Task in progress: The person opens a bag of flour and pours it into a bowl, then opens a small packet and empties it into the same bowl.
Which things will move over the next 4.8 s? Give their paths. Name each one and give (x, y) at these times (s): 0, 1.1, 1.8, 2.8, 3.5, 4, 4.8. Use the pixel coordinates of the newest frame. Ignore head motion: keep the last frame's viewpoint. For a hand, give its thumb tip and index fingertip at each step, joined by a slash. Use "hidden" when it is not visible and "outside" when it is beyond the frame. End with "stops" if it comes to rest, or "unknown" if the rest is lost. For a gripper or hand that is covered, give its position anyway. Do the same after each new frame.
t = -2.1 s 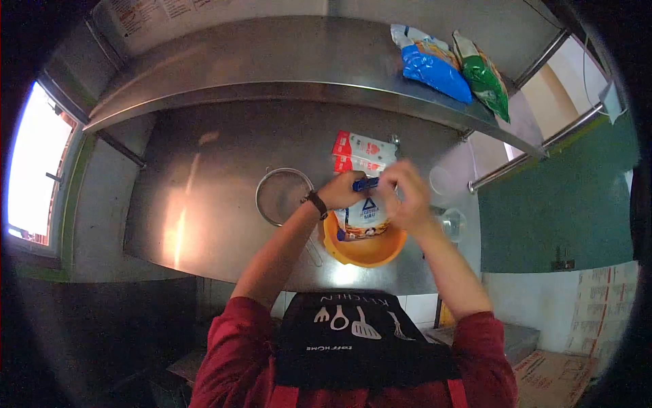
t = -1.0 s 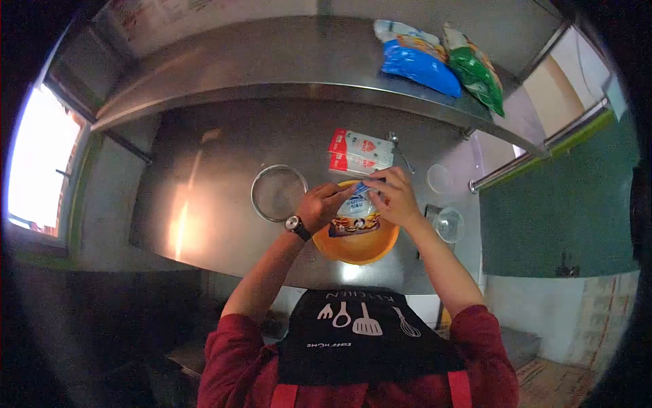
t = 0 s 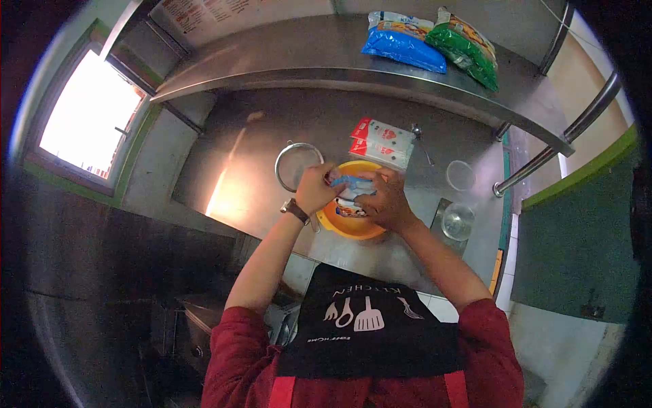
blue and white flour bag: (352, 194) (348, 190) (286, 158) (313, 198) (319, 230) (321, 223) (372, 200)
left hand: (341, 182)/(338, 174) (333, 166)/(328, 167) (223, 160)/(248, 139) (336, 213)/(359, 179) (354, 199)/(378, 200) (349, 210)/(358, 177) (352, 246)/(394, 231)
right hand: (360, 203)/(362, 201) (373, 205)/(372, 205) (306, 214)/(305, 185) (337, 220)/(329, 213) (332, 264)/(345, 220) (359, 279)/(377, 237) (403, 194)/(410, 185)

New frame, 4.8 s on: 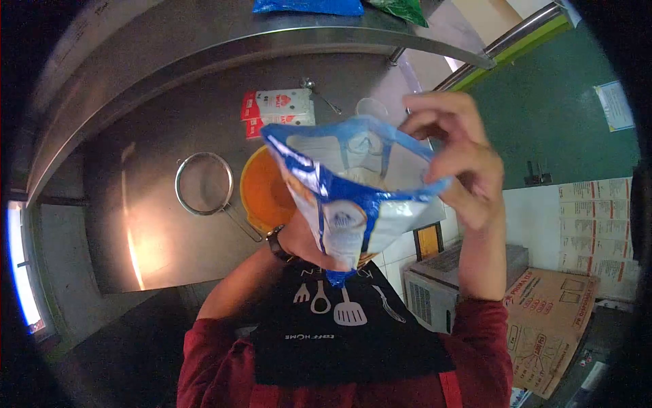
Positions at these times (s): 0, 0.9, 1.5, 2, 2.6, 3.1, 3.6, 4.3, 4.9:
blue and white flour bag: (351, 196) (358, 209) (337, 219) (317, 197) (387, 194) (356, 195) (341, 178) (324, 176) (310, 171)
left hand: (341, 252)/(364, 207) (314, 236)/(361, 163) (291, 262)/(326, 162) (306, 257)/(316, 165) (398, 236)/(384, 187) (371, 241)/(350, 192) (314, 193)/(303, 190) (283, 185)/(284, 193) (274, 192)/(275, 203)
right hand: (439, 193)/(431, 175) (410, 154)/(413, 145) (366, 155)/(378, 145) (437, 95)/(377, 82) (390, 195)/(362, 202) (383, 188)/(362, 189) (362, 177)/(372, 158) (344, 174)/(363, 143) (326, 170)/(348, 126)

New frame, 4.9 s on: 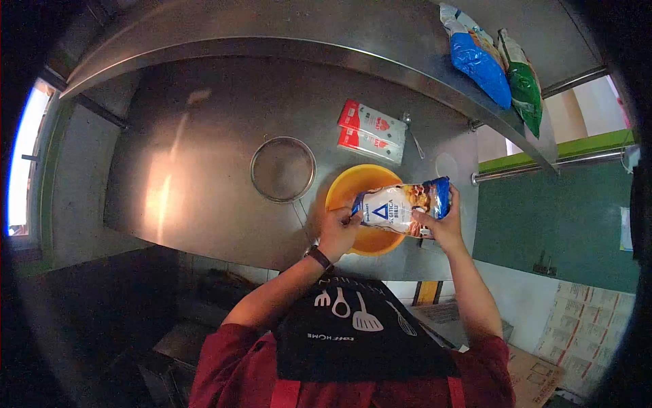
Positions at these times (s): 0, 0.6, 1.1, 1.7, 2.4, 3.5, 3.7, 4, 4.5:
blue and white flour bag: (401, 207) (402, 205) (394, 205) (378, 208) (396, 213) (407, 216) (408, 216) (408, 208) (399, 204)
left hand: (361, 211)/(357, 220) (352, 222)/(344, 212) (380, 234)/(363, 180) (385, 216)/(391, 177) (400, 209)/(391, 178) (411, 209)/(398, 184) (411, 205)/(397, 180) (401, 225)/(392, 178) (391, 204)/(384, 177)
right hand: (416, 212)/(443, 182) (413, 207)/(441, 171) (398, 212)/(418, 169) (389, 218)/(384, 171) (424, 197)/(422, 183) (437, 198)/(431, 183) (437, 196)/(432, 181) (447, 192)/(442, 177) (445, 205)/(448, 172)

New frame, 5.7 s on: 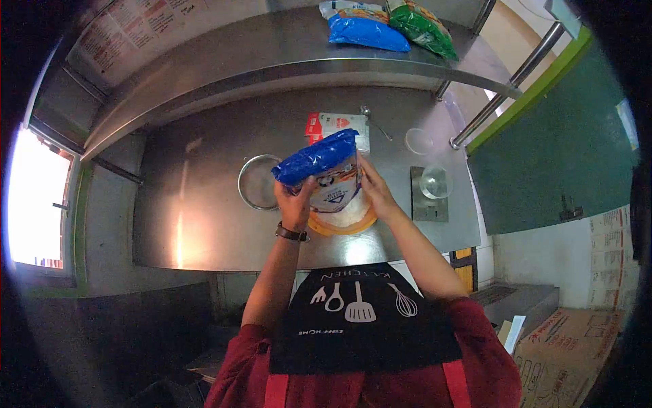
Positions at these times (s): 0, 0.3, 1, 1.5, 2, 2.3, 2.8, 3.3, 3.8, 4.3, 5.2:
blue and white flour bag: (325, 171) (327, 170) (331, 167) (323, 164) (324, 165) (328, 162) (329, 160) (337, 160) stops
left hand: (314, 175)/(299, 162) (314, 172)/(299, 159) (312, 167)/(300, 156) (287, 162)/(283, 151) (278, 161)/(283, 152) (282, 159)/(286, 150) (285, 163)/(288, 151) (306, 176)/(304, 157) (328, 183)/(304, 161) (319, 177)/(297, 157) (338, 193)/(303, 158)
right hand: (364, 171)/(359, 147) (357, 175)/(359, 147) (359, 180)/(365, 143) (362, 171)/(359, 141) (362, 172)/(352, 146) (352, 177)/(362, 137) (347, 178)/(355, 128) (345, 161)/(351, 130) (344, 159)/(352, 134) (348, 153)/(358, 131) (355, 149)/(371, 129)

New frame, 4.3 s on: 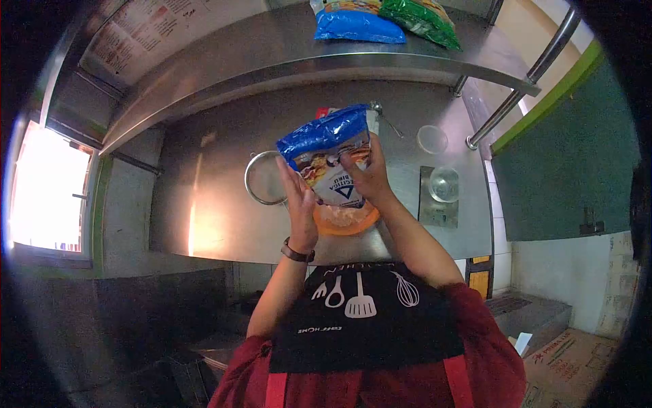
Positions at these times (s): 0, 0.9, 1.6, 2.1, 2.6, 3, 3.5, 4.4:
blue and white flour bag: (328, 156) (333, 156) (384, 161) (361, 211) (331, 169) (293, 204) (262, 202) (167, 84)
left hand: (305, 180)/(290, 157) (323, 196)/(293, 159) (317, 193)/(314, 163) (310, 195)/(349, 153) (308, 198)/(302, 133) (302, 215)/(278, 181) (258, 230)/(240, 212) (154, 83)/(154, 83)
right hand: (340, 154)/(353, 131) (347, 149)/(367, 128) (404, 151)/(386, 142) (349, 179)/(334, 177) (369, 157)/(377, 135) (270, 165)/(282, 161) (226, 150)/(226, 114) (410, 205)/(421, 195)

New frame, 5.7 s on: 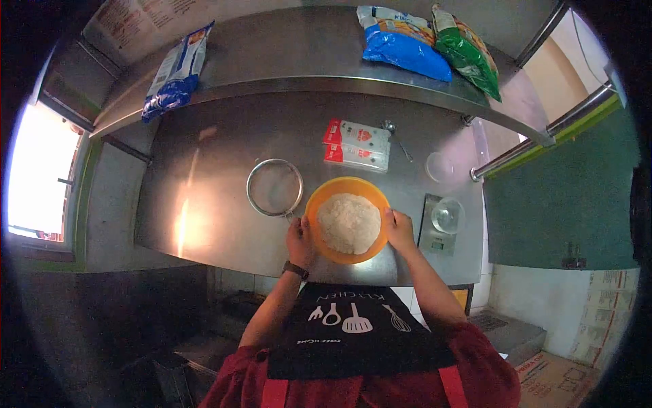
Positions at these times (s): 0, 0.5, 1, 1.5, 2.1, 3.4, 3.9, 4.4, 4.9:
red and white Tomat packet: (357, 136) (357, 136) (357, 136) (351, 133) (368, 133) (417, 321) (438, 307) (433, 307) (427, 315)
left hand: (307, 217)/(308, 226) (313, 204)/(310, 214) (300, 221)/(302, 221) (304, 240)/(294, 233) (278, 233)/(257, 211) (395, 262)/(423, 280) (386, 291)/(427, 285) (379, 295)/(428, 292) (370, 289)/(428, 307)
right hand: (387, 205)/(388, 218) (391, 214)/(389, 225) (406, 180)/(407, 191) (373, 139)/(379, 137) (411, 151)/(417, 149) (436, 263)/(429, 248) (436, 261)/(412, 253) (437, 270)/(417, 263) (430, 268)/(411, 261)

